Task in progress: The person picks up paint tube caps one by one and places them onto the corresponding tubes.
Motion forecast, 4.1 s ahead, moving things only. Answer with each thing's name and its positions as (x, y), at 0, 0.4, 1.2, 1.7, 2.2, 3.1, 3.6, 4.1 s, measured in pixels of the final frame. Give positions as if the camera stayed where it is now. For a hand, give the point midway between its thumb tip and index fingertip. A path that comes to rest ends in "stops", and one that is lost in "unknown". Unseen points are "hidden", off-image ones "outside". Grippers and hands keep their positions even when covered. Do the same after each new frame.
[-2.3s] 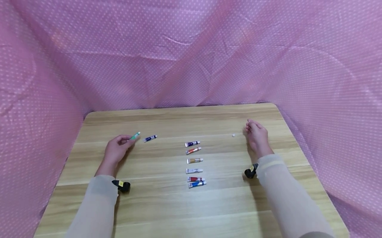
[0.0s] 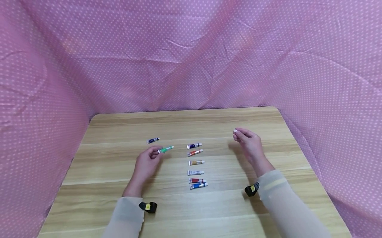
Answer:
green paint tube: (166, 150) (168, 151) (171, 146) (174, 148) (179, 149) (185, 148) (187, 150) (190, 150)
small white cap: (235, 131) (229, 134) (222, 136) (218, 138) (214, 140) (208, 142) (203, 145) (201, 148)
left hand: (160, 150) (164, 152) (166, 148) (170, 149) (175, 151) (180, 149) (182, 150) (184, 151)
right hand: (232, 130) (227, 133) (219, 135) (214, 137) (211, 140) (205, 141) (201, 145) (199, 147)

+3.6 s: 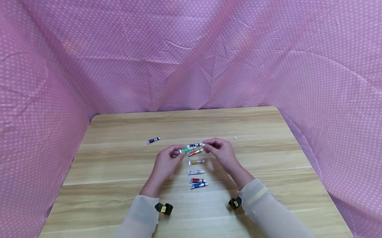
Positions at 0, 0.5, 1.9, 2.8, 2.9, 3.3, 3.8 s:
green paint tube: (187, 150) (190, 150) (191, 153) (192, 153) (192, 154) (193, 155) (196, 158)
small white cap: (203, 145) (201, 148) (199, 151) (202, 151) (202, 151) (203, 154) (204, 156)
left hand: (183, 150) (185, 151) (186, 153) (187, 154) (187, 154) (189, 155) (191, 159)
right hand: (201, 144) (199, 147) (196, 151) (199, 150) (199, 151) (201, 154) (202, 156)

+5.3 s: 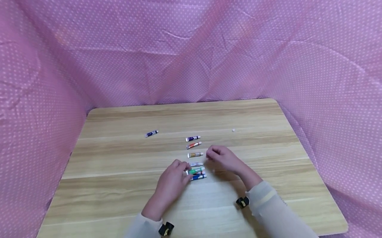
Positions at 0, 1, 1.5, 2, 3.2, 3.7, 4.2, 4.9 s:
green paint tube: (195, 171) (196, 187) stops
small white cap: (204, 169) (205, 186) stops
left hand: (189, 173) (191, 189) (191, 188) (193, 189) (155, 144) (146, 134) (149, 132) (150, 135)
right hand: (204, 154) (232, 122) (235, 119) (235, 122) (233, 127) stops

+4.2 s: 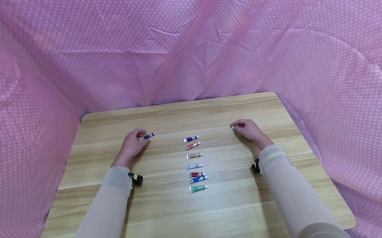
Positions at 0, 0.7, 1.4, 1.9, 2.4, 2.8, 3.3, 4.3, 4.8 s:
dark blue paint tube: (149, 136) (149, 136) (149, 136) (148, 135) (147, 137) (147, 137) (141, 139) (150, 147) (158, 150)
small white cap: (233, 127) (232, 127) (238, 121) (243, 116) (243, 117) (244, 119) (240, 121) (232, 127) (226, 129)
left hand: (145, 135) (146, 137) (146, 138) (145, 138) (145, 139) (144, 138) (139, 139) (147, 149) (153, 151)
right hand: (230, 127) (230, 127) (235, 120) (240, 117) (240, 118) (241, 120) (238, 121) (230, 126) (224, 129)

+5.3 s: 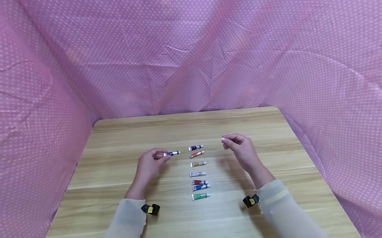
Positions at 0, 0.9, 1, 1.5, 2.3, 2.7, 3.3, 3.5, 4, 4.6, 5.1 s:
dark blue paint tube: (172, 153) (183, 156) (185, 156) (190, 153) (194, 152) (194, 154) (196, 155) (196, 155) (196, 156) (197, 160) (198, 174)
small white cap: (223, 139) (215, 147) (214, 148) (209, 150) (203, 150) (204, 152) (206, 154) (205, 154) (206, 156) (206, 158) (207, 172)
left hand: (167, 154) (177, 157) (178, 157) (184, 154) (188, 153) (188, 153) (191, 155) (190, 155) (191, 156) (192, 161) (194, 177)
right hand: (220, 139) (213, 146) (212, 148) (207, 149) (201, 149) (200, 152) (204, 153) (203, 150) (205, 156) (202, 157) (209, 159)

